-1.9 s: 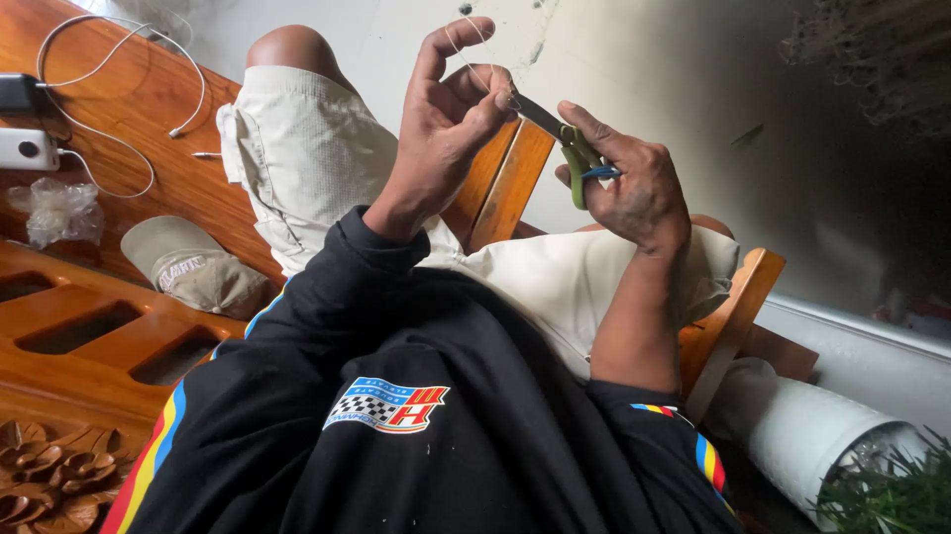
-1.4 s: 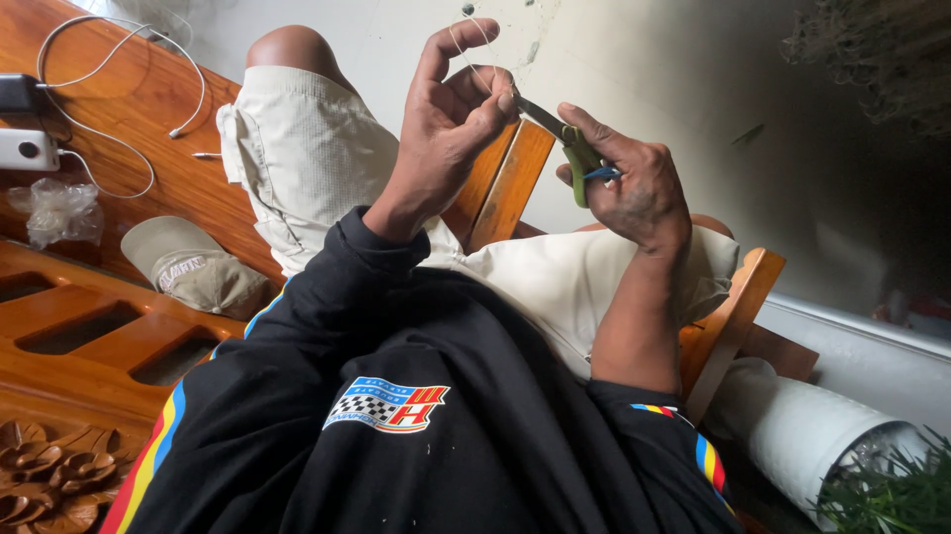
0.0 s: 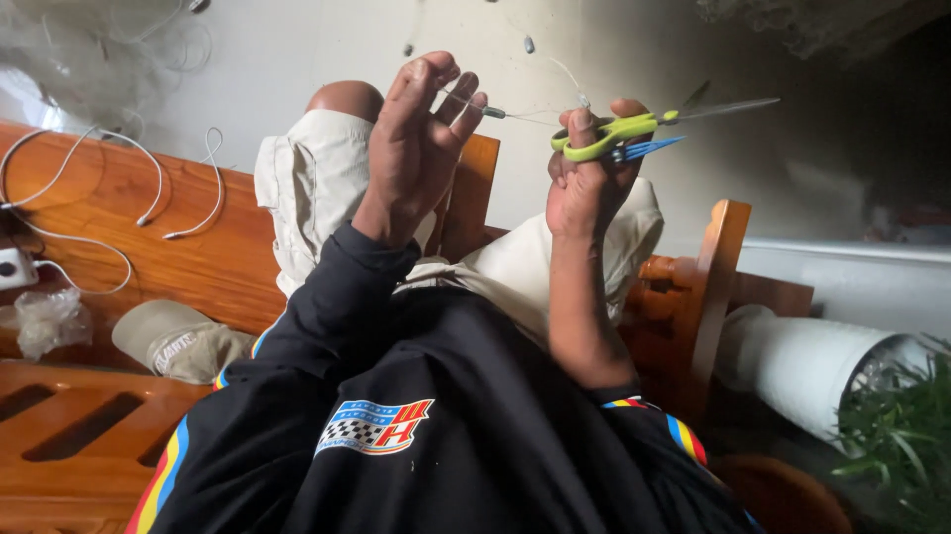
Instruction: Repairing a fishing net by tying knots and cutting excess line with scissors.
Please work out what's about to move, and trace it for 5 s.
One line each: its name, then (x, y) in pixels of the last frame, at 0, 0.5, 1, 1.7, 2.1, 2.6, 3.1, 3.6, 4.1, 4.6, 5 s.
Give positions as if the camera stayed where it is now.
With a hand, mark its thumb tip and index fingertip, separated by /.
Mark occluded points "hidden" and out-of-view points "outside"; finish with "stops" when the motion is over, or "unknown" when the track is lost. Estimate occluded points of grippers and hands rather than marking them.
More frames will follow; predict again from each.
green-handled scissors: hidden hidden (599, 88) (452, 177) (446, 208) (419, 223) stops
blue netting needle: (639, 150) (622, 158) (625, 147) hidden hidden hidden (765, 53) (674, 39) (702, 116) (708, 128) (565, 145)
fishing net with small weights: (517, 101) (493, 108) (506, 113) (643, 33) (712, 32) (685, 38) (489, 54) (458, 60) (418, 73) (417, 83) (413, 82)
left hand: (424, 68)/(443, 64) (396, 87)/(402, 60) (426, 97)/(438, 94) (675, 136)/(694, 98) (764, 147)/(790, 105) (734, 146)/(761, 111) (534, 155)/(533, 102) (527, 159)/(491, 112) (494, 144)/(453, 114) (490, 159)/(448, 124) (490, 155)/(447, 132)
right hand: (581, 116)/(612, 109) (564, 122)/(597, 113) (572, 111)/(602, 106) (507, 282)/(503, 275) (507, 317)/(522, 331) (517, 145)/(527, 136) (767, 67)/(737, 53) (704, 38)/(656, 15) (729, 110)/(707, 95) (732, 125)/(705, 113) (519, 166)/(522, 133)

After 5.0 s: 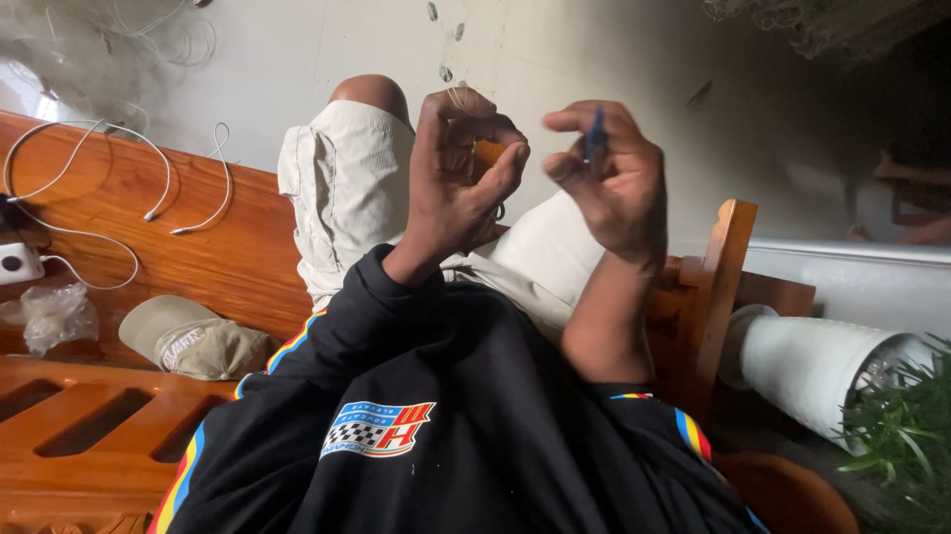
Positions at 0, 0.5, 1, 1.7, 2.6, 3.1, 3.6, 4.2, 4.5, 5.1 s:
blue netting needle: (594, 139) (593, 124) (565, 101) (561, 104) (562, 116) (599, 133) (597, 144) (598, 151) (598, 152) (558, 140)
fishing net with small weights: (452, 74) (435, 42) (419, 55) (372, 51) (336, 43) (433, 76) (439, 79) (434, 82) (432, 83) (416, 79)
left hand: (524, 148)/(483, 125) (435, 109)/(442, 105) (457, 104)/(417, 99) (419, 71)/(383, 95) (411, 62)/(356, 86) (494, 138)/(435, 126) (500, 138)/(440, 123) (494, 148)/(436, 130) (493, 152)/(437, 134) (481, 137)/(420, 132)
right hand: (549, 160)/(551, 128) (541, 133)/(538, 137) (513, 106)/(515, 113) (512, 111)/(513, 118) (512, 125)/(513, 131) (547, 139)/(540, 139) (540, 143)/(538, 146) (532, 144)/(529, 146) (531, 145)/(529, 149) (565, 138)/(542, 105)

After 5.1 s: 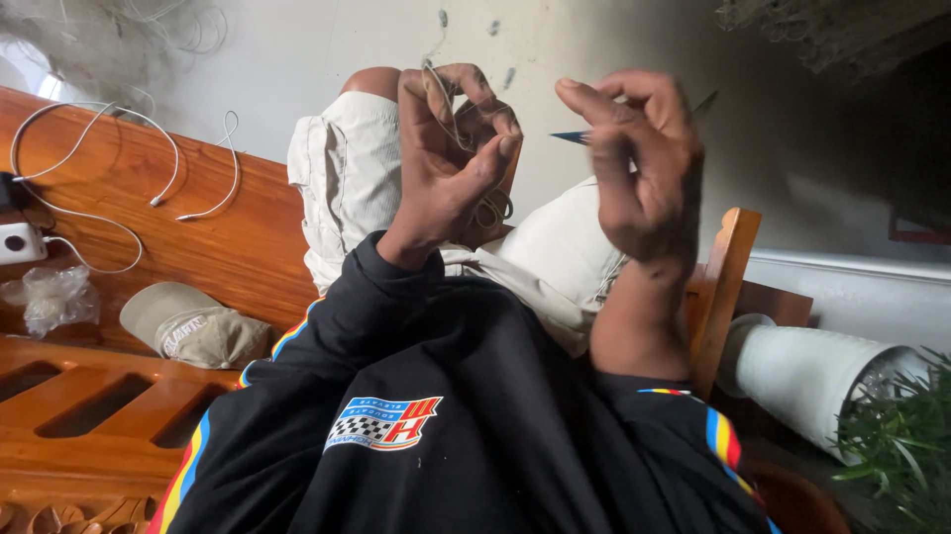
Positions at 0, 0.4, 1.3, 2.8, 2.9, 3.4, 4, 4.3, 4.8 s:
blue netting needle: (582, 138) (541, 127) hidden (550, 157) (534, 152) (561, 166) (491, 284) (435, 321) (366, 336)
fishing net with small weights: (446, 71) (439, 65) (455, 61) (461, 66) (465, 67) (463, 71) (448, 65) (408, 39) (398, 31)
left hand: (506, 132)/(447, 124) (509, 136)/(444, 121) (510, 121)/(455, 105) (508, 124)/(456, 113) (512, 129)/(461, 117) (499, 132)/(459, 117) (495, 134)/(443, 116) (496, 128)/(413, 75) (488, 74)/(404, 63)
right hand: (591, 136)/(567, 103) (550, 114)/(554, 112) (494, 260)/(474, 243) (524, 172)/(515, 199) (515, 174)/(507, 188) (537, 171)/(523, 190) (499, 303)/(484, 269) (465, 331)/(447, 303) (404, 326)/(385, 308)

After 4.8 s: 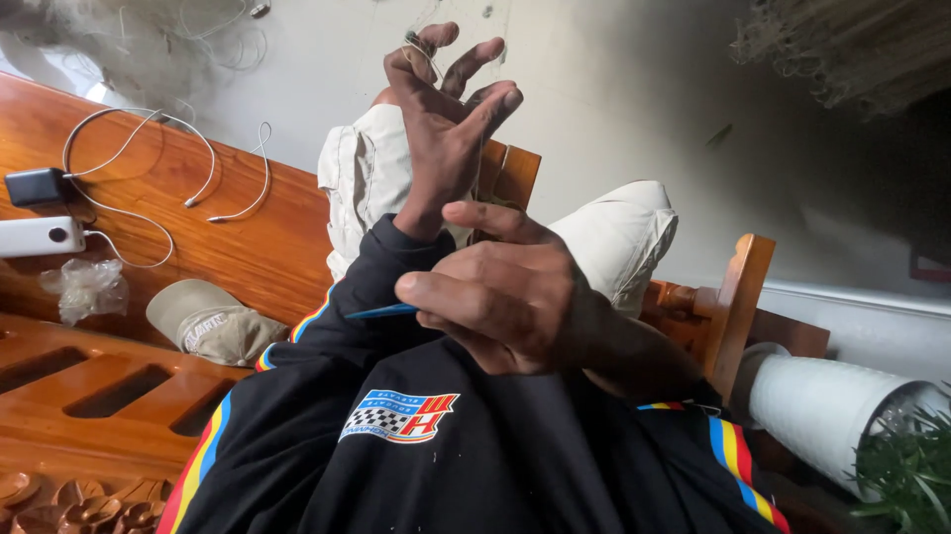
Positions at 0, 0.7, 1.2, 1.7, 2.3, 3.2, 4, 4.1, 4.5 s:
blue netting needle: (389, 311) (368, 356) (363, 375) (578, 86) (548, 122) (590, 42) (556, 112) (551, 112) (547, 111)
fishing net with small weights: (431, 47) (444, 72) (472, 90) (461, 82) (470, 75) (469, 82) stops
left hand: (510, 89)/(434, 76) (495, 117)/(444, 123) (520, 152)/(469, 137) (486, 118)/(455, 120) (500, 112)/(471, 112) (541, 134)/(475, 113) (512, 115)/(466, 115) stops
right hand: (424, 306)/(408, 286) (418, 363)/(390, 331) (426, 362)/(384, 345) (600, 99)/(589, 80) (562, 127)/(553, 114) (587, 61)/(594, 33) (517, 154)/(528, 109) (523, 132)/(533, 120) (525, 123)/(522, 92)

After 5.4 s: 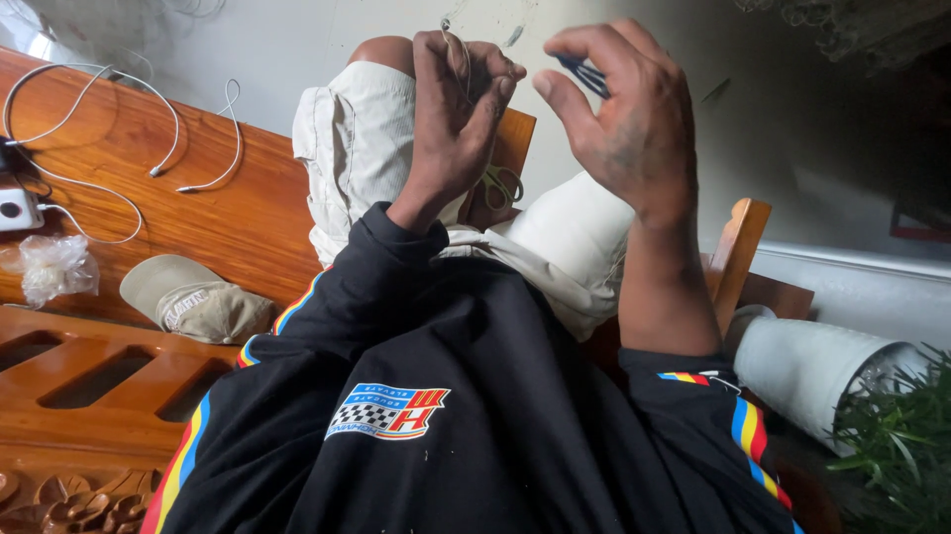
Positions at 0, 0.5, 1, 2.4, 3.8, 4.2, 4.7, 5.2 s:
blue netting needle: (585, 74) (600, 198) (518, 241) (541, 233) (629, 121) (543, 85) (507, 120) (437, 377)
fishing net with small weights: (461, 42) (465, 49) (484, 70) (455, 20) (466, 52) (467, 62) (483, 60) (489, 55)
left hand: (503, 82)/(464, 78) (499, 85)/(465, 85) (518, 115)/(486, 110) (456, 45)/(448, 54) (519, 116)/(470, 99) (518, 131)/(467, 115) (522, 135)/(481, 114) (527, 120)/(487, 105)
right hand: (542, 75)/(551, 55) (558, 187)/(563, 174) (492, 224)/(480, 212) (508, 208)/(498, 196) (604, 137)/(571, 100) (538, 70)/(555, 69) (505, 131)/(503, 90) (440, 352)/(433, 354)

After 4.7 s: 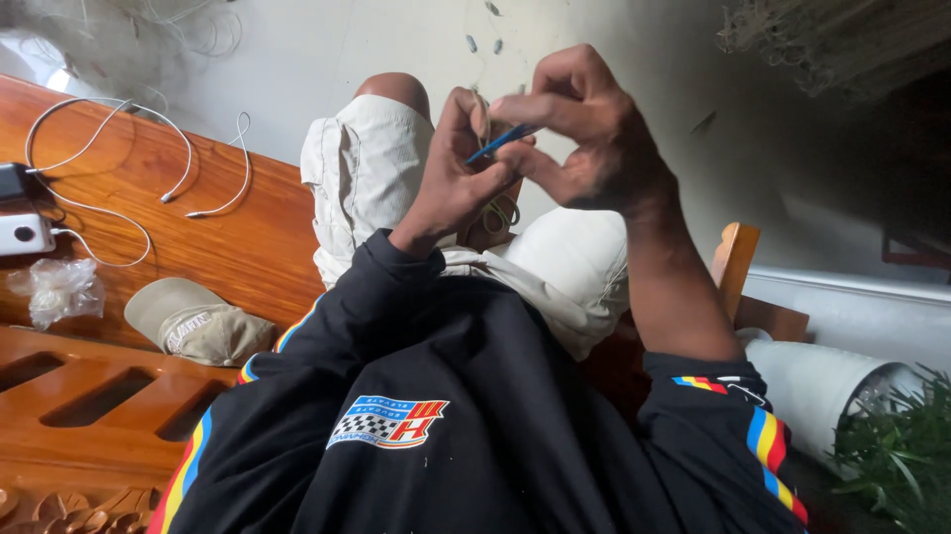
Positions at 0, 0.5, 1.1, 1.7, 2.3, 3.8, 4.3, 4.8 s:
blue netting needle: (502, 141) (438, 374) (542, 145) (517, 131) (566, 147) (523, 230) (522, 263) (509, 275)
fishing net with small weights: (480, 89) (486, 85) (473, 78) (478, 83) (479, 87) (461, 85) (459, 88) (467, 100)
left hand: (516, 155)/(479, 137) (521, 143)/(484, 129) (492, 140)/(466, 117) (489, 127)/(480, 132) (494, 125)/(472, 127) (518, 124)/(463, 119) (514, 124)/(456, 122) (520, 152)/(464, 134)
right hand: (501, 151)/(499, 114) (440, 350)/(434, 352) (553, 151)/(553, 134) (526, 137)/(528, 96) (553, 154)/(549, 132) (497, 211)/(484, 201) (493, 243)/(480, 231) (480, 260)/(468, 248)

